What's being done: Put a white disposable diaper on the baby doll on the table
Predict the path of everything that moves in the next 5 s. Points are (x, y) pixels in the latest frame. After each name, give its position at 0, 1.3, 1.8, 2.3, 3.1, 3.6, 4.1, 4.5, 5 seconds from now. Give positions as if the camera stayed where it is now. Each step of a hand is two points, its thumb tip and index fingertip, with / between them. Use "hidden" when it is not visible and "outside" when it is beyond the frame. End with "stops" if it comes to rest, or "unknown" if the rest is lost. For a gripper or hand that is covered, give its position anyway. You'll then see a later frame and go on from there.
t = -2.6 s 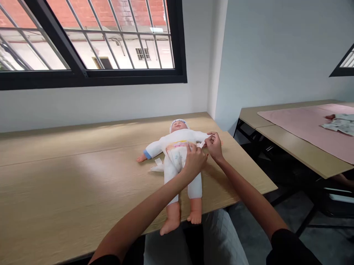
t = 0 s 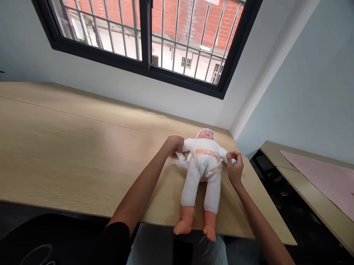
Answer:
left hand: (180, 156)/(181, 152) (182, 146)/(182, 142) (201, 148)/(200, 147) (206, 146)/(203, 147) (201, 156)/(199, 151) (202, 154)/(200, 152) (209, 153)/(201, 149) (211, 153)/(204, 150) (208, 153)/(204, 151)
right hand: (229, 154)/(229, 154) (196, 147)/(197, 149) (210, 154)/(209, 149) (205, 149)/(204, 147) (209, 146)/(207, 148) (213, 151)/(209, 153) (219, 145)/(216, 141) (220, 145)/(218, 141) (217, 156)/(216, 152)

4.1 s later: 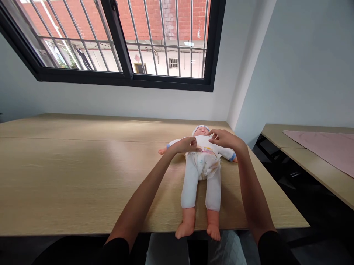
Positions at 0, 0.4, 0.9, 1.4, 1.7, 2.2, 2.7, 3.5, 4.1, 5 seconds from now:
left hand: (202, 151)/(194, 149) (203, 151)/(197, 149) (202, 151)/(197, 149) (201, 149)/(196, 149) (201, 149)/(199, 147) (203, 149)/(196, 151) (203, 148)/(199, 150) (204, 151)/(200, 152) (202, 152)/(201, 150) (199, 149)/(199, 147)
right hand: (210, 141)/(207, 137) (211, 140)/(210, 137) (211, 152)/(210, 148) (207, 153)/(210, 150) (205, 152)/(208, 151) (207, 150)/(209, 151) (212, 152)/(214, 153) (205, 153)/(207, 153) (206, 153)/(204, 149) (208, 149)/(203, 148)

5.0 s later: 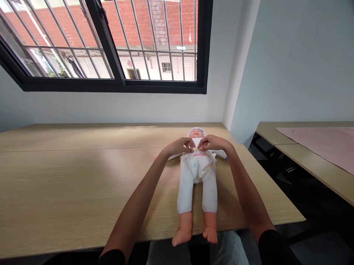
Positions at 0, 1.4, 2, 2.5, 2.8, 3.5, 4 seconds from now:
left hand: (194, 152)/(194, 149) (191, 149)/(194, 147) (195, 150)/(196, 144) (196, 146)/(196, 139) (195, 146)/(194, 140) (194, 144)/(192, 140) (182, 134)/(177, 132)
right hand: (203, 151)/(199, 150) (200, 145)/(203, 147) (200, 144)/(202, 146) (200, 147)/(198, 142) (199, 149)/(196, 144) (199, 149)/(200, 145) (199, 150)/(199, 145)

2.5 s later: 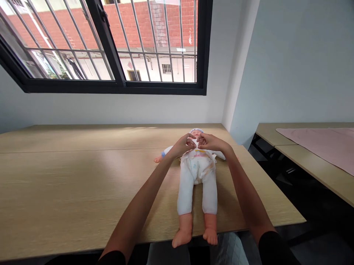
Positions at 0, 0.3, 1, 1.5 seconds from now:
left hand: (196, 147)/(196, 141) (195, 147)/(194, 141) (194, 145)/(192, 141) (182, 135)/(178, 134)

